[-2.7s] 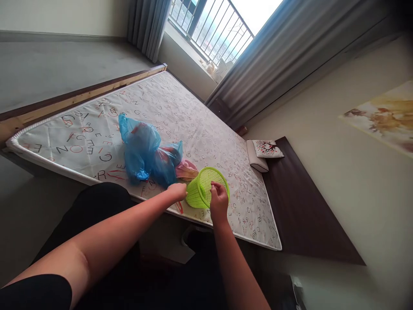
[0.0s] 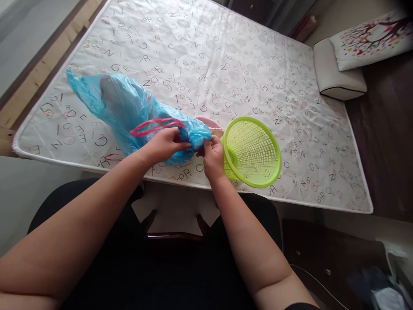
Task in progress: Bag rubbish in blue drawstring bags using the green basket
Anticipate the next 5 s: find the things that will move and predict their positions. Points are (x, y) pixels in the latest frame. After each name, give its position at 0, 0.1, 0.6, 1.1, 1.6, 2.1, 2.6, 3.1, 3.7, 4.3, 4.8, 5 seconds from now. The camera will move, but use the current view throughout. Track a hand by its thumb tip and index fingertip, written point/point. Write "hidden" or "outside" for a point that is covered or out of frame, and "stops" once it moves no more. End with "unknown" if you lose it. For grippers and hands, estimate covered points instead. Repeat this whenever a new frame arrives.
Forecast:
right hand: (204, 134)/(203, 140) (204, 134)/(203, 141) (189, 142)/(193, 140) (190, 145)/(196, 143) (196, 141)/(197, 146) (185, 146)/(193, 143) (190, 142)/(193, 143) (191, 142)/(195, 146) (200, 136)/(205, 143) (192, 143)/(196, 140) (190, 143)/(195, 145) (185, 147)/(190, 144)

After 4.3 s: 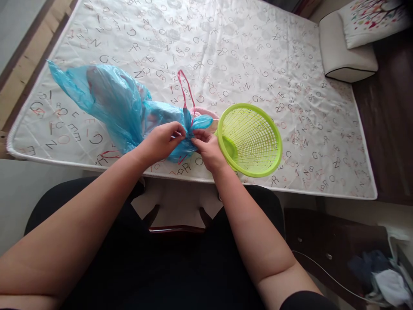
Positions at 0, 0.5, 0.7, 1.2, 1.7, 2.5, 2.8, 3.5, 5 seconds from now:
blue drawstring bag: (173, 127) (173, 127) (172, 127) (173, 128) (175, 130) (174, 132) (174, 133) (176, 138) (176, 132)
left hand: (185, 139)/(184, 138) (187, 140)/(181, 141) (187, 137)/(179, 139) (186, 139)/(184, 140) (182, 134)/(181, 135) (181, 136)/(180, 129) (174, 130)/(175, 129) (171, 126)/(177, 123) (190, 144)/(186, 138)
right hand: (187, 136)/(192, 133) (185, 136)/(191, 138) (180, 141)/(186, 137) (185, 137)/(188, 139) (186, 136)/(190, 139) (188, 130)/(187, 131) (181, 139)/(184, 138) (195, 130)/(199, 134) (190, 135)/(197, 134)

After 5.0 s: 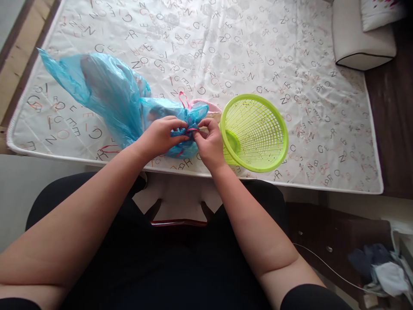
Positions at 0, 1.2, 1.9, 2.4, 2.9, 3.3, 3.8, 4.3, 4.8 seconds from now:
blue drawstring bag: (176, 125) (173, 126) (173, 131) (177, 135) (178, 132) (176, 133) (175, 138) stops
left hand: (191, 138)/(186, 132) (185, 125)/(176, 133) unknown
right hand: (191, 128)/(198, 127) (180, 132)/(186, 127) (177, 136)/(186, 129) (197, 125)/(200, 129) (193, 130)/(200, 130) (192, 130)/(193, 128) (189, 130)/(195, 135) (192, 134)/(192, 119) (193, 135)/(192, 133)

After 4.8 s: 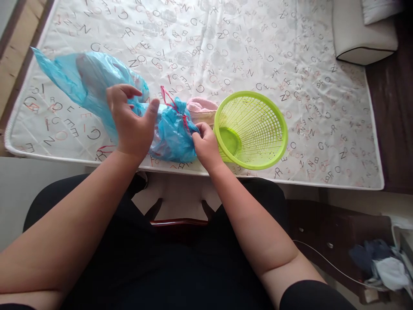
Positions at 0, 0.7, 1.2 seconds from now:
blue drawstring bag: (173, 135) (168, 138) (162, 135)
left hand: (161, 107)/(146, 97) (169, 122)/(167, 119) (142, 94)/(138, 105)
right hand: (192, 134)/(191, 132) (183, 140)/(181, 119) (190, 152)/(192, 146)

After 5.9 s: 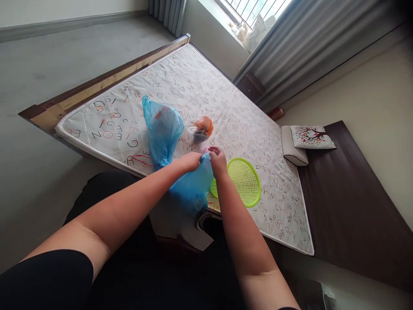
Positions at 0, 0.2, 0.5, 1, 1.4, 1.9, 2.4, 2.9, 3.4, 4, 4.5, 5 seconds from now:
blue drawstring bag: (192, 187) (192, 183) (196, 172) (205, 160) stops
larger blue drawstring bag: (162, 129) (162, 129) (162, 129) (162, 129) (170, 128) (170, 127) (196, 139) (198, 145) stops
left hand: (199, 162)/(203, 162) (201, 155)/(204, 148) (203, 154)/(201, 133) (173, 151)/(164, 134) (168, 174)/(167, 157) (167, 165)/(162, 161) (198, 160)/(192, 156) (205, 171)/(202, 164) (197, 158)/(198, 154) (209, 169)/(203, 168) (209, 167)/(203, 169) (211, 173)/(204, 169)
right hand: (210, 151)/(211, 147) (207, 161)/(208, 157) (215, 151)/(219, 145) (182, 193)/(182, 178) (186, 187)/(180, 181) (186, 184)/(180, 181) (204, 167)/(201, 166) (206, 166)/(205, 166) (208, 165)/(209, 167) (208, 167)/(210, 167) (210, 168)/(212, 171) (207, 168)/(206, 170)

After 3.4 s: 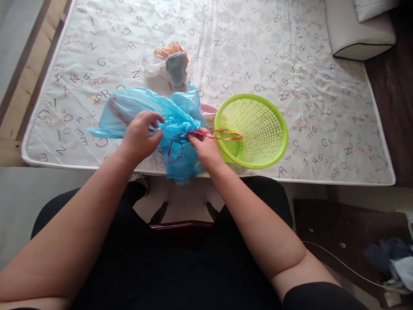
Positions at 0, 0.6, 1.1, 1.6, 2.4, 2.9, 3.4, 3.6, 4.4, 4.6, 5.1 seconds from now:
left hand: (163, 130)/(165, 124) (185, 139)/(181, 139) (184, 137)/(182, 141) (189, 144)/(183, 141) (183, 143)/(180, 144) (181, 145)/(180, 146) (174, 142)/(173, 142) (179, 145)/(178, 144) (181, 144)/(180, 145) stops
right hand: (185, 133)/(190, 135) (186, 136)/(189, 134) (187, 137)/(191, 139) (185, 138)/(186, 140) (188, 141)/(190, 144) (185, 139)/(182, 141) (190, 138)/(187, 135) (185, 140)/(181, 138) (191, 137)/(191, 140) (192, 141)/(187, 131) (184, 142)/(179, 141)

